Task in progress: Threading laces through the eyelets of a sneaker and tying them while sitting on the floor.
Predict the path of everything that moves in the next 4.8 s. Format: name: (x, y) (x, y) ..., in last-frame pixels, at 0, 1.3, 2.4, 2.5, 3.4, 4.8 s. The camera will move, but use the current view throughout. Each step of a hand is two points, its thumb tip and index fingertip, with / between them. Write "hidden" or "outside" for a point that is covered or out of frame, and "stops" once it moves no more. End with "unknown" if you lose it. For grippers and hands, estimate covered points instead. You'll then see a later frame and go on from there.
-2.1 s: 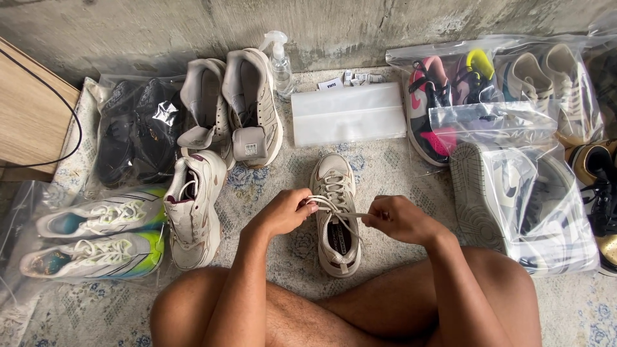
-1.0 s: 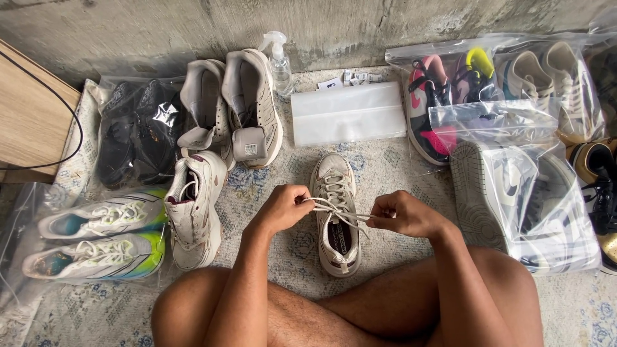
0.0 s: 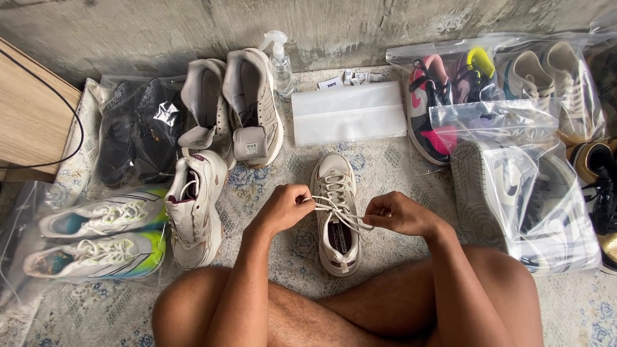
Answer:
left hand: (310, 204)/(301, 211) (328, 202)/(319, 206) (324, 209)/(323, 208) (326, 205)/(325, 204) (316, 206)/(320, 193) (343, 204)/(343, 201)
right hand: (368, 222)/(370, 226) (351, 212)/(340, 208) (359, 214)/(353, 213) (356, 217)/(350, 216) (359, 211)/(355, 203) (362, 221)/(361, 218)

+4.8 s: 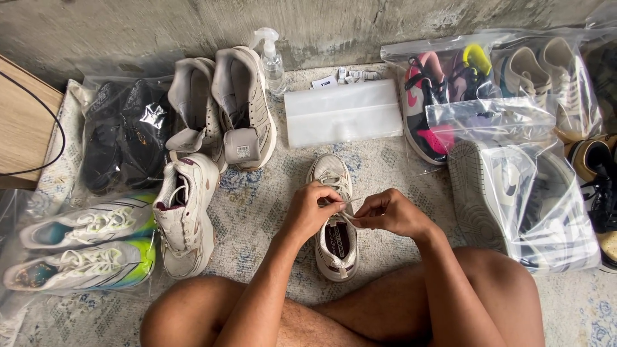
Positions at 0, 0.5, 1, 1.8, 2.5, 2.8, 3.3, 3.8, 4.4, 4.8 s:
left hand: (339, 207)/(339, 204) (318, 203)/(321, 199) (330, 209)/(333, 201) (322, 203)/(323, 192) (311, 224)/(306, 217) (308, 217)/(305, 217) stops
right hand: (359, 226)/(357, 222) (356, 204)/(352, 198) (355, 212)/(352, 207) (365, 188)/(364, 179) (359, 230)/(356, 225) (362, 220)/(362, 222) (364, 217)/(364, 219) (356, 218)/(351, 214) (365, 215)/(359, 213) (355, 218)/(354, 217)

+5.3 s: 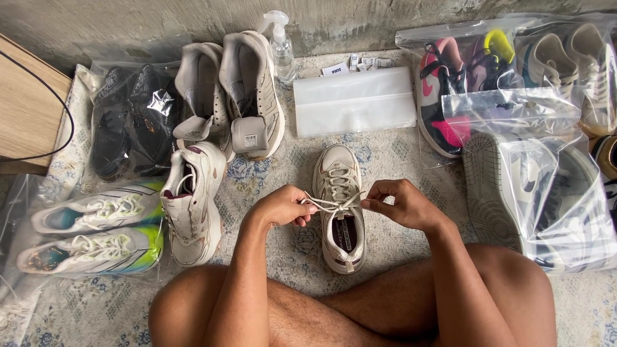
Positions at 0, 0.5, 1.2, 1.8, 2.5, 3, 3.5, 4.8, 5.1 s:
cream sneaker with tied laces: (340, 208) (339, 207) (341, 209) (340, 209) (340, 207) (351, 213) (338, 153) (346, 143) (336, 150)
left hand: (312, 208)/(311, 210) (312, 211)/(311, 211) (324, 192)/(323, 194) (327, 204)/(317, 195) (318, 172)/(308, 167) (310, 159)/(307, 155) (286, 147)/(261, 136) (354, 184)/(326, 137) (337, 175)/(326, 153)
right hand: (368, 205)/(372, 209) (366, 210)/(368, 212) (365, 210)/(365, 215) (363, 221)/(359, 201) (348, 233)/(365, 201) (371, 217)/(371, 198) (422, 146)/(415, 134) (354, 189)/(375, 144) (346, 206)/(371, 143)

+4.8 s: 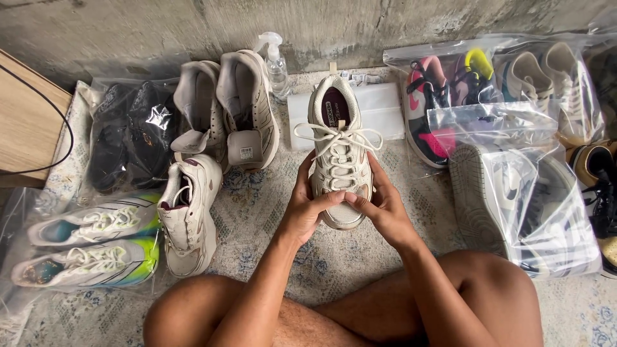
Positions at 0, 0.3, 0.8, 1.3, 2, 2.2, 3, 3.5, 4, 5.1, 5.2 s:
cream sneaker with tied laces: (339, 154) (330, 161) (344, 177) (347, 180) (344, 174) (344, 176) (361, 162) (378, 135) (380, 136) (382, 134) (388, 134)
cream sneaker, unlaced: (190, 215) (190, 215) (190, 215) (190, 215) (190, 215) (190, 215) (190, 215) (190, 215) (190, 215) (198, 207) (214, 205)
left hand: (348, 193)/(321, 148) (332, 185)/(321, 164) (345, 194)/(336, 179) (341, 192)/(337, 185) (344, 190)/(337, 181) (347, 190)/(340, 177) (388, 198)/(360, 155) (390, 233)/(368, 181) (366, 265)/(368, 210) (202, 196)/(170, 193) (215, 197)/(187, 194)
right hand: (348, 198)/(367, 155) (341, 215)/(363, 154) (360, 184)/(359, 172) (353, 186)/(361, 185) (355, 192)/(361, 169) (355, 193)/(362, 171) (343, 194)/(374, 167) (365, 167)/(396, 140) (361, 162)/(403, 137) (374, 177)/(398, 152) (359, 185)/(373, 161)

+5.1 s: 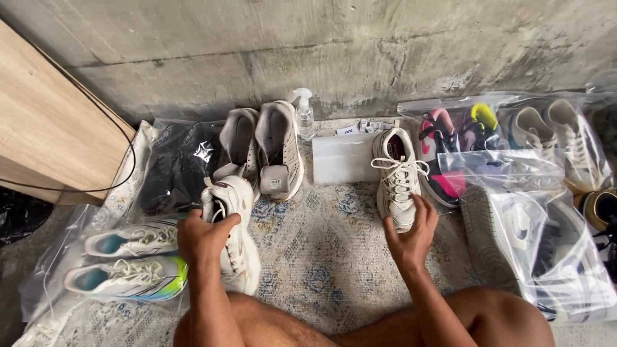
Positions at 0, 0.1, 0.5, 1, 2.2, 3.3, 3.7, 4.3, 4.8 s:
cream sneaker, unlaced: (232, 232) (248, 230) (324, 227) (350, 246) (352, 248) (368, 249) (368, 247) (357, 247) (358, 248)
loose white shoelace: (219, 208) (230, 207) (298, 205) (348, 216) (347, 218) (379, 213) (451, 217) (408, 235) (408, 235)
left hand: (238, 222)/(210, 218) (250, 222)/(226, 219) (324, 211)/(302, 214) (351, 243)/(332, 204) (351, 230)/(341, 219) (382, 217)/(380, 208) (398, 236)/(408, 213) (350, 263)/(351, 239) (345, 258)/(338, 243)
right hand: (391, 215)/(412, 193) (376, 220)/(389, 200) (334, 286)/(341, 225) (354, 291)/(371, 265) (359, 268)/(357, 255) (356, 255)/(380, 190) (426, 215)/(414, 203) (404, 239)/(397, 206) (372, 256)/(369, 242)

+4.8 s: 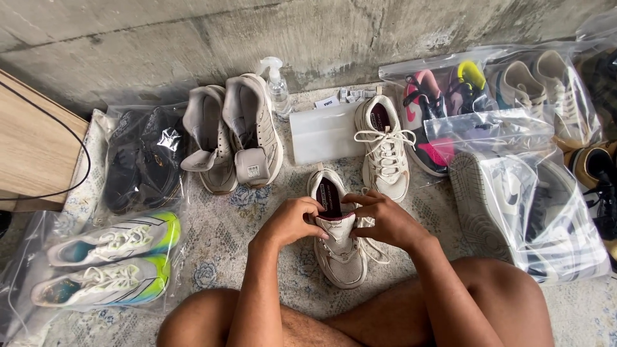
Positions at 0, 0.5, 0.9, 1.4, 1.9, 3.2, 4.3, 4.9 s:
cream sneaker, unlaced: (336, 228) (334, 228) (332, 229) (332, 231) (335, 233) (362, 232) (350, 215) (346, 222)
left hand: (324, 241)/(315, 225) (333, 237)/(324, 213) (331, 220)/(321, 220) (327, 217)/(319, 220) (324, 211)/(320, 216) (353, 222)/(348, 192) (350, 203)/(349, 181) (334, 187)/(338, 199)
right hand: (352, 236)/(347, 222) (351, 227)/(338, 196) (341, 230)/(333, 199) (342, 215)/(339, 206) (343, 209)/(338, 200) (367, 220)/(364, 189) (354, 189)/(351, 169) (352, 192)/(354, 196)

